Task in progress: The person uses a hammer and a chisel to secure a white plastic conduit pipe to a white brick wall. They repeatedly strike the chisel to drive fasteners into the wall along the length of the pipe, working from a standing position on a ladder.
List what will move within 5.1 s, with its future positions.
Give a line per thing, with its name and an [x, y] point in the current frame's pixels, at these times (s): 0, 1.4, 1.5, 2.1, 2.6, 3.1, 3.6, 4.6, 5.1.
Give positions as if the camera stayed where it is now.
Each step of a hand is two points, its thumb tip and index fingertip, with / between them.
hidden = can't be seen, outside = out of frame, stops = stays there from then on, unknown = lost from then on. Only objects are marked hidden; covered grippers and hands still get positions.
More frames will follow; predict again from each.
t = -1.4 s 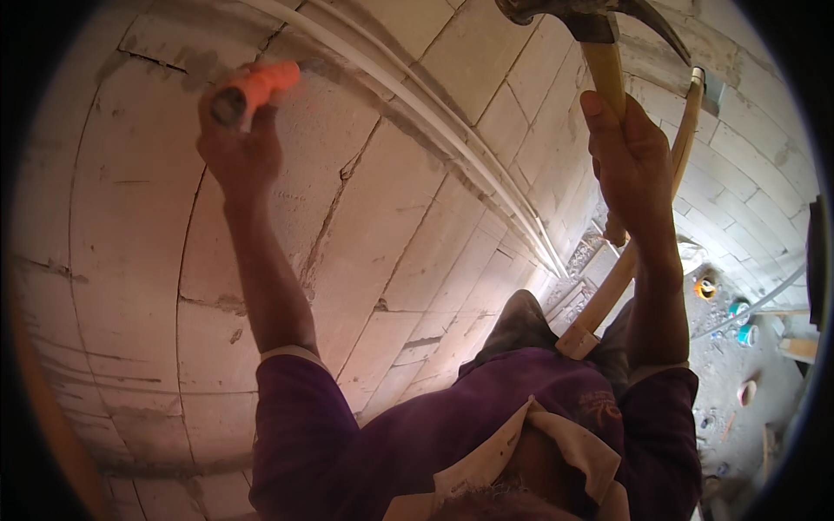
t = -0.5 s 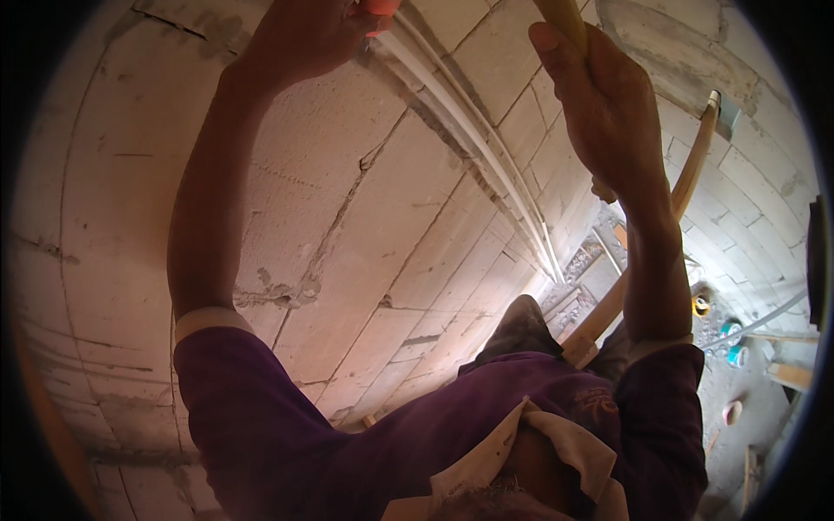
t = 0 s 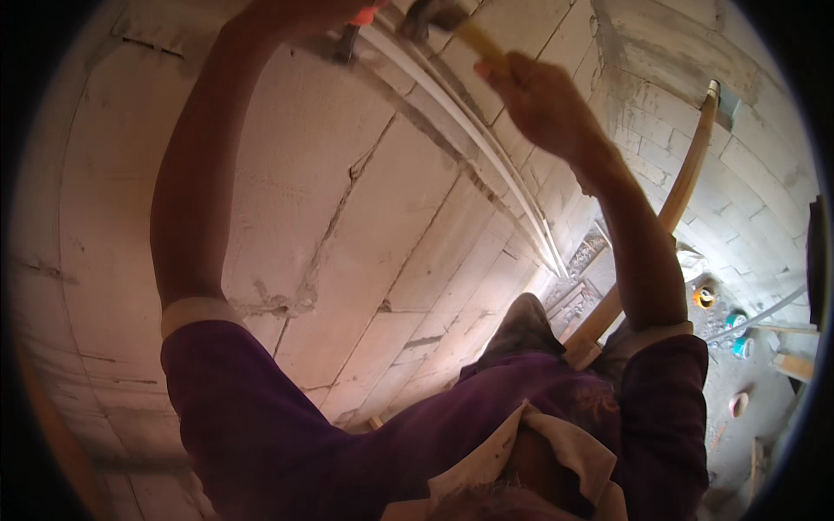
claw hammer with yellow handle: [482, 46] [473, 34] [575, 24] [615, 93] [565, 47] outside outside outside outside
chisel with orange grip: [362, 17] [339, 26] [340, 28] [255, 69] outside outside outside outside outside
left hand: outside [332, 39]/[338, 2] [330, 44]/[337, 4] [267, 75]/[243, 60] outside outside outside outside outside
right hand: [489, 63]/[504, 95] [463, 72]/[487, 91] [485, 56]/[495, 77] [595, 118]/[592, 143] [557, 70]/[564, 110] outside/[509, 22] outside/[507, 8] outside/[529, 62] outside

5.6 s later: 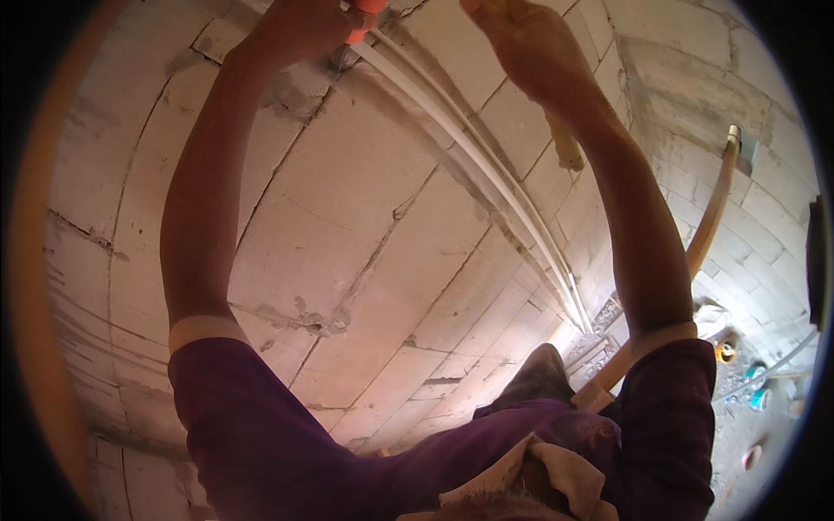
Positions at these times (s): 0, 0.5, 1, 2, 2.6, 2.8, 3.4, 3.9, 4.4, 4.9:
claw hammer with yellow handle: [508, 13] outside outside outside outside outside [522, 110] outside [571, 267] [488, 308]
chisel with orange grip: [364, 18] [241, 4] [296, 7] [337, 8] [282, 7] [272, 13] [277, 19] outside [462, 296] [481, 327]
left hand: [364, 3]/outside outside [267, 7]/outside outside [255, 4]/outside [245, 16]/outside [248, 21]/outside outside [458, 286]/[460, 268] [492, 313]/[496, 302]
right hand: outside/[486, 36] outside/[557, 50] outside/[539, 61] outside/[495, 11] outside/[516, 43] outside/[488, 19] outside/[415, 12] outside/[566, 53] [566, 286]/[575, 297] [492, 329]/[505, 331]

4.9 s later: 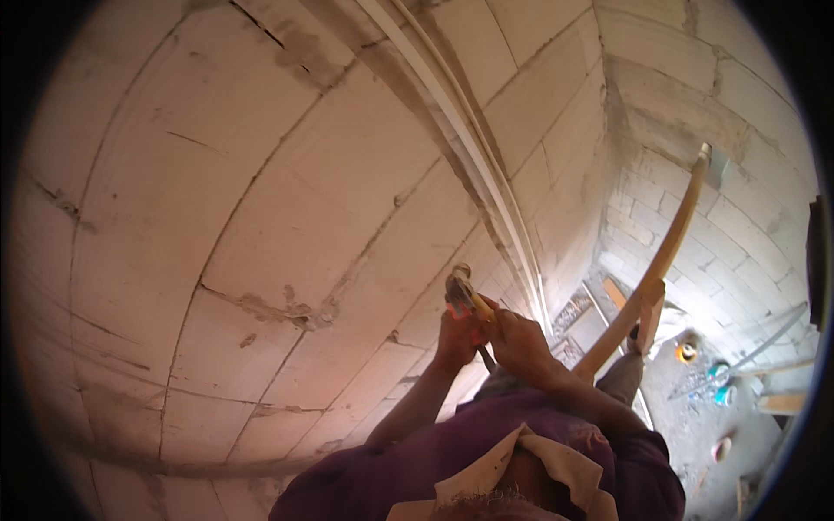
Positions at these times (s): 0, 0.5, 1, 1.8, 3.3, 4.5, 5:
claw hammer with yellow handle: [478, 306] [354, 333] [322, 350] [321, 359] [331, 355] [351, 343] [341, 342]
chisel with orange grip: [469, 326] [338, 335] [309, 342] [307, 347] [311, 350] [332, 334] [321, 328]
white plastic conduit pipe: [472, 154] [472, 154] [439, 91] [423, 121] [416, 106] [421, 109] [431, 129]
left hand: [482, 311]/[483, 301] [346, 338]/[333, 301] [310, 351]/[315, 324] [293, 354]/[299, 320] [336, 357]/[320, 330] [327, 326]/[343, 318] [320, 326]/[345, 323]
right hand: [485, 326]/[495, 328] [433, 21]/[449, 14] outside [313, 6]/[319, 3] outside outside outside

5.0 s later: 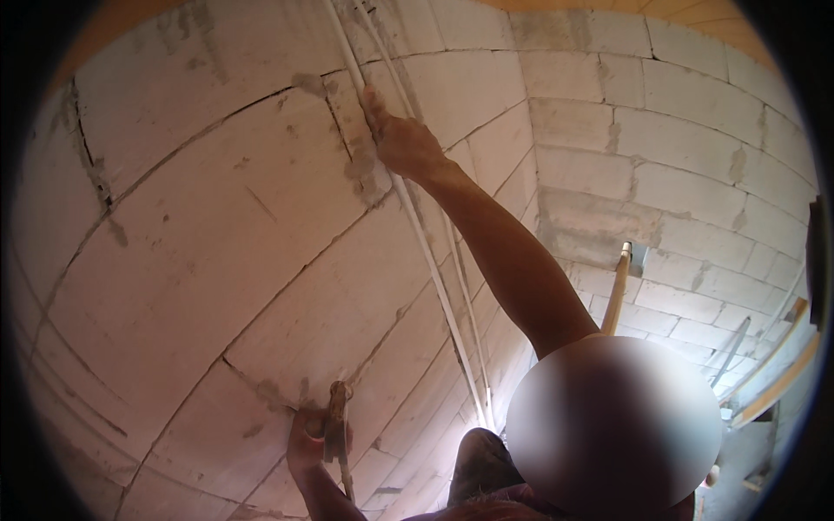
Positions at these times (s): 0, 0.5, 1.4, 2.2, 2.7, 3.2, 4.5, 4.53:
claw hammer with yellow handle: [340, 440] [343, 447] [334, 447] [314, 448] [312, 457] [316, 461] [303, 453] [304, 456]
chisel with orange grip: [319, 427] [320, 432] [317, 435] [305, 436] [304, 443] [303, 447] [293, 435] [293, 434]
white plastic conduit pipe: [427, 254] [429, 254] [446, 291] [459, 348] stops
left hand: [322, 424]/[341, 424] [341, 433]/[343, 427] [324, 442]/[313, 409] [318, 460]/[308, 425] [313, 468]/[307, 438] [305, 458]/[295, 415] [289, 452]/[296, 423] [286, 451]/[293, 423]
right hand: [391, 133]/[374, 90] [392, 134]/[378, 90] [384, 126]/[389, 115] [541, 406]/[545, 398] [570, 417]/[578, 417] [559, 420]/[572, 428] stops

